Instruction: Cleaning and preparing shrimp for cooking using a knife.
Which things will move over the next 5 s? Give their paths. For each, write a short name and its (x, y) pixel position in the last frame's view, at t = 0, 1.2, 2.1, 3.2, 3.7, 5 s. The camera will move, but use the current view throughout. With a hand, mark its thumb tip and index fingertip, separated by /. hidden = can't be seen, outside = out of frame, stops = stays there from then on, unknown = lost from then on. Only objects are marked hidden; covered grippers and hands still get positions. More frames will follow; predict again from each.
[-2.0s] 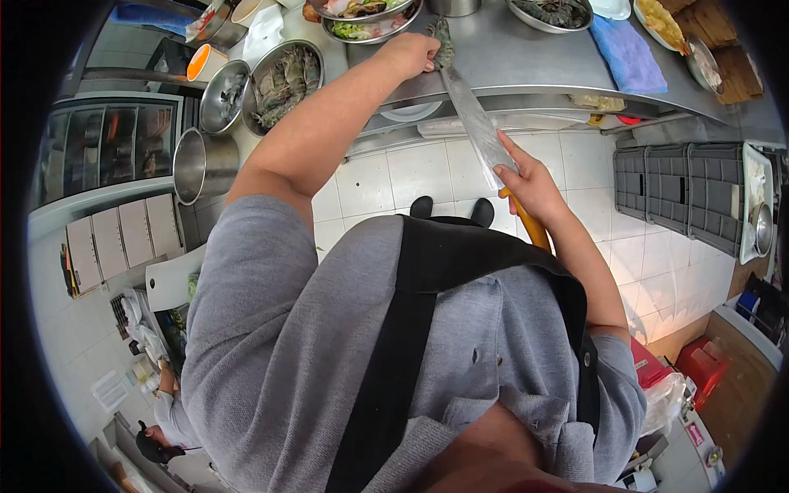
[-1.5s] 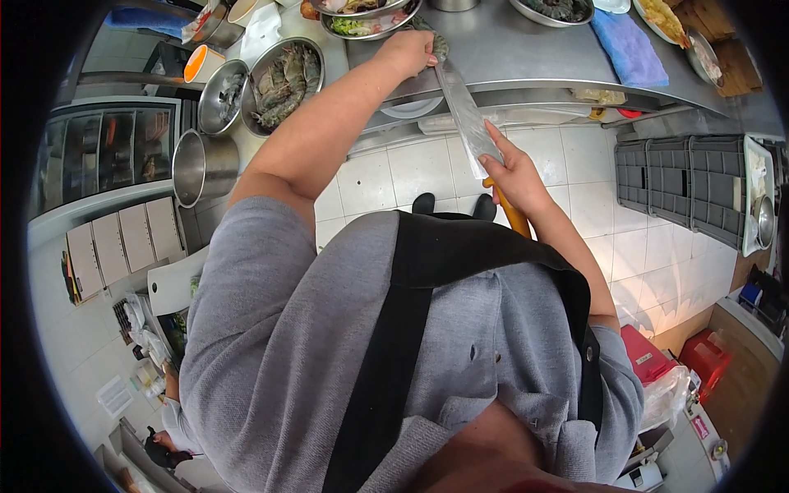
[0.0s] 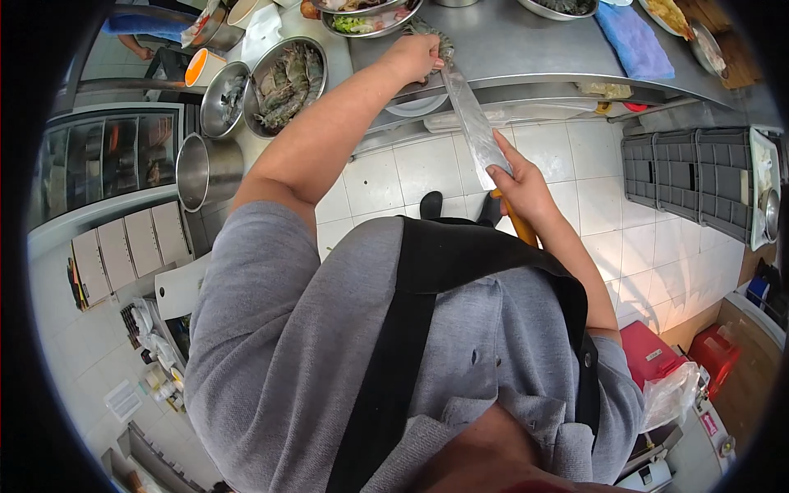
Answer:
large knife with yellow handle: (482, 141) (521, 128) (596, 173) (597, 152) (547, 138) (522, 139)
raw grey shrimp: (440, 41) (324, 60) hidden hidden hidden hidden
raw grey shrimp: hidden hidden hidden outside (471, 44) (469, 45)
left hand: (438, 64)/(427, 63) (329, 78)/(308, 63) outside outside (459, 49)/(467, 32) (452, 66)/(444, 55)
right hand: (491, 173)/(493, 139) (540, 187)/(549, 147) (586, 220)/(606, 197) (585, 199)/(606, 171) (559, 179)/(564, 145) (544, 173)/(539, 140)

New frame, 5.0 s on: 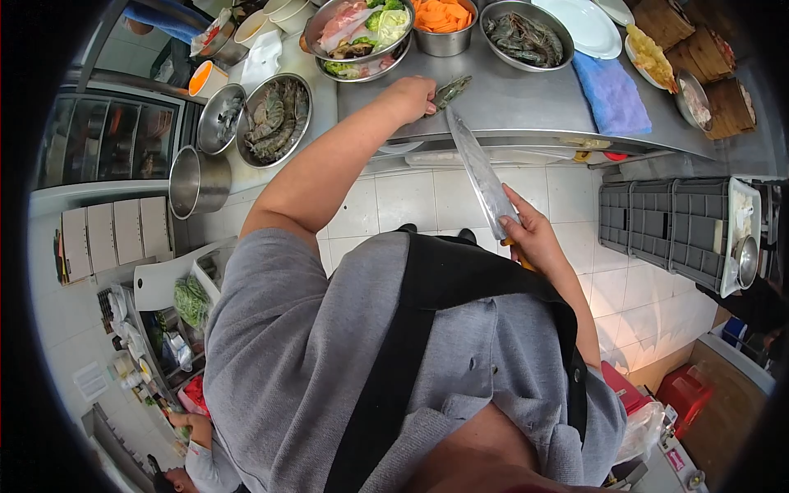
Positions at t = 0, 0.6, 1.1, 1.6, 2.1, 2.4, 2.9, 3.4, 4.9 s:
large knife with yellow handle: (486, 187) (495, 182) (504, 178) (480, 183) (459, 181) (459, 182) (445, 191) (450, 190) (436, 189)
raw grey shrimp: (450, 91) (450, 88) (456, 90) (451, 87) (448, 82) (450, 81) (446, 79) (442, 84) (428, 83)
right hand: (502, 221)/(503, 189) (507, 212)/(507, 175) (521, 205)/(516, 167) (493, 215)/(495, 180) (465, 217)/(473, 183) (460, 215)/(472, 182) (446, 227)/(460, 193) (452, 219)/(464, 186) (436, 219)/(451, 186)

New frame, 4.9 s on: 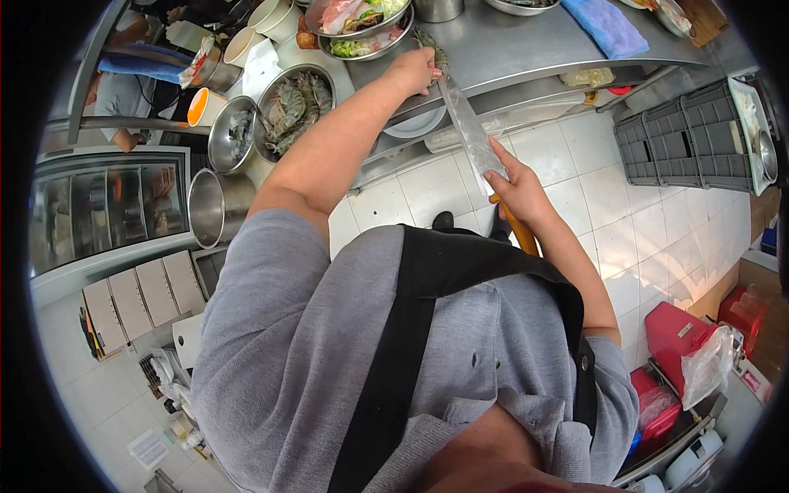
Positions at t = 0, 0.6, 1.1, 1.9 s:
large knife with yellow handle: (478, 149) (474, 145) (491, 148) (477, 58)
raw grey shrimp: (436, 53) (435, 52) (438, 69) (289, 89)
left hand: (439, 71)/(428, 72) (434, 80)/(423, 77) (441, 68)/(440, 66) (276, 124)/(276, 104)
right hand: (488, 177)/(490, 143) (482, 172)/(486, 138) (515, 192)/(516, 152) (540, 78)/(518, 60)

